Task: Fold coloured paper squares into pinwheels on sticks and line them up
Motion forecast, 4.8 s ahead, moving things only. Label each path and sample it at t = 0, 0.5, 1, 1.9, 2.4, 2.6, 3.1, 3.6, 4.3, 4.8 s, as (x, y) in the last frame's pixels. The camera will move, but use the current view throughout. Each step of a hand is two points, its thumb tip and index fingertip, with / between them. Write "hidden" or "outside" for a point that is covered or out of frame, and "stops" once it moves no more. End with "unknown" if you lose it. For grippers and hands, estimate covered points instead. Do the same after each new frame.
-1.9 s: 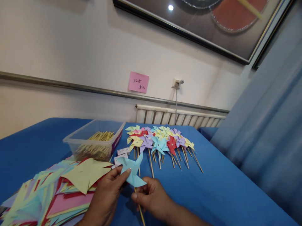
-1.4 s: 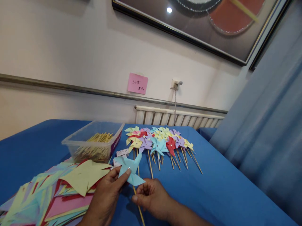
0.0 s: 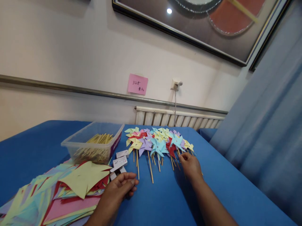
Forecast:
light blue paper pinwheel on a stick: (177, 143) (190, 148) (190, 150) (190, 153) stops
pale yellow slit paper square: (85, 178) (85, 178) (85, 178) (85, 178) (85, 178) (85, 178) (85, 178) (85, 178) (85, 178) (95, 177)
left hand: (136, 178)/(136, 177) (138, 177)/(137, 175) (138, 178)/(137, 177) (143, 184)/(141, 181) (144, 194)/(144, 196) (139, 189)/(138, 190) (140, 195)/(143, 195) (138, 200)/(143, 196) (127, 195)/(126, 200) (90, 191)/(91, 187)
right hand: (180, 155)/(179, 160) (196, 160)/(195, 166) (196, 162)/(196, 167) (192, 159)/(193, 157) (145, 187)/(140, 183) (134, 182)/(134, 177) (137, 184)/(136, 185) (138, 185)/(135, 188) (132, 192)/(129, 201) (129, 199)/(127, 202)

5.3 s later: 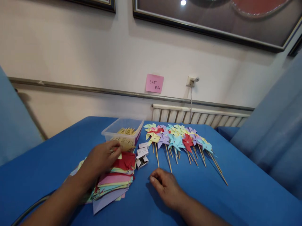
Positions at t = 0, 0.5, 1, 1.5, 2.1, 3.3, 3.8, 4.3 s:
pale yellow slit paper square: (118, 154) (159, 173) (161, 158) (157, 162) (159, 160) (150, 160) (152, 160) (154, 162)
left hand: (122, 148)/(123, 150) (150, 180)/(159, 178) (149, 162)/(145, 150) (146, 164)/(149, 151) (151, 167)/(142, 150) (146, 163)/(148, 151) (151, 171)/(152, 156) (152, 171)/(151, 155)
right hand: (151, 178)/(150, 182) (166, 161)/(158, 164) (169, 157)/(165, 154) (167, 159)/(161, 159) (169, 157)/(165, 156) (158, 176)/(161, 156) (157, 172)/(156, 174) (157, 170)/(157, 176)

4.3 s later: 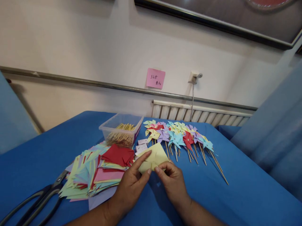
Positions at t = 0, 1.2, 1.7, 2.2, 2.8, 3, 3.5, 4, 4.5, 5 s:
pale yellow slit paper square: (153, 159) (150, 163) (154, 169) (154, 166) (148, 162) (141, 158) (147, 162) (151, 165) stops
left hand: (151, 169)/(151, 151) (149, 167)/(146, 149) (153, 171)/(147, 150) (157, 170)/(159, 163) (150, 162)/(154, 164) (143, 158)/(147, 158) (148, 164)/(150, 164) (152, 167)/(151, 174) (154, 169)/(152, 178) (154, 169)/(151, 179)
right hand: (156, 168)/(156, 174) (160, 166)/(167, 153) (155, 168)/(159, 156) (158, 165)/(157, 157) (160, 162)/(163, 152) (153, 174)/(159, 155) (151, 181)/(147, 177) (155, 172)/(157, 178) (158, 174)/(159, 178) (157, 174)/(158, 179)

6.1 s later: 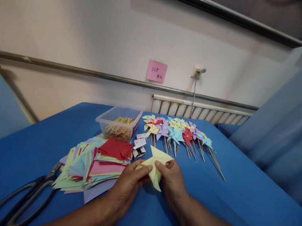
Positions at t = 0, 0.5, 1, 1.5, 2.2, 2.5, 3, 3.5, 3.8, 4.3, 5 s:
pale yellow slit paper square: (155, 165) (154, 165) (145, 161) (148, 162) (150, 163) (150, 163) (149, 164) (151, 180) (153, 166) (152, 167) (145, 162)
left hand: (153, 166)/(154, 164) (155, 165)/(159, 163) (144, 157)/(148, 153) (149, 162)/(152, 157) (151, 164)/(152, 165) (152, 165)/(151, 166) (150, 163)/(152, 163) (153, 180)/(155, 176) (154, 166)/(155, 163) (154, 166)/(156, 161) (146, 159)/(149, 157)
right hand: (156, 162)/(158, 156) (155, 163)/(157, 156) (152, 180)/(148, 164) (152, 170)/(153, 175) (152, 169)/(156, 175) (152, 168)/(157, 175) (160, 160)/(164, 153) (150, 174)/(152, 161) (156, 162)/(159, 155) (156, 163)/(159, 158) (150, 182)/(145, 174)

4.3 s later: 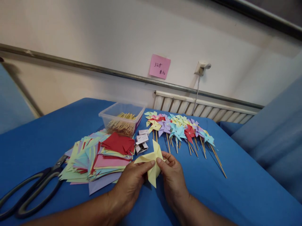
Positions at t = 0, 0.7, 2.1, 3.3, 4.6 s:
pale yellow slit paper square: (154, 161) (147, 157) (147, 157) (152, 159) (151, 158)
left hand: (156, 161)/(158, 156) (149, 154)/(152, 153) (148, 155)/(152, 152) (153, 159)/(153, 165) (153, 158)/(153, 161)
right hand: (158, 158)/(160, 153) (152, 176)/(148, 168) (151, 172)/(150, 172) (154, 162)/(159, 168) (155, 163)/(157, 166)

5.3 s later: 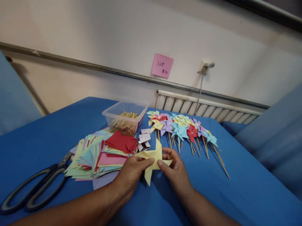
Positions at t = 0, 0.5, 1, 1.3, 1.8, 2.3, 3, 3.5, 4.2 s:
pale yellow slit paper square: (154, 159) (155, 160) (157, 159) (156, 160) (156, 167) (156, 169) (156, 180) (157, 189) (157, 186)
left hand: (157, 159)/(159, 158) (157, 161)/(157, 163) (158, 161)/(157, 166) (159, 162)/(159, 162) (158, 165)/(155, 164) (156, 170)/(153, 171) (157, 179)/(161, 173) (157, 190)/(162, 182) (157, 190)/(163, 182)
right hand: (159, 161)/(161, 150) (159, 159)/(160, 153) (158, 159)/(160, 155) (159, 159)/(161, 154) (158, 166)/(159, 159) (158, 170)/(158, 163) (150, 161)/(146, 158) (143, 147)/(141, 147) (146, 146)/(144, 147)

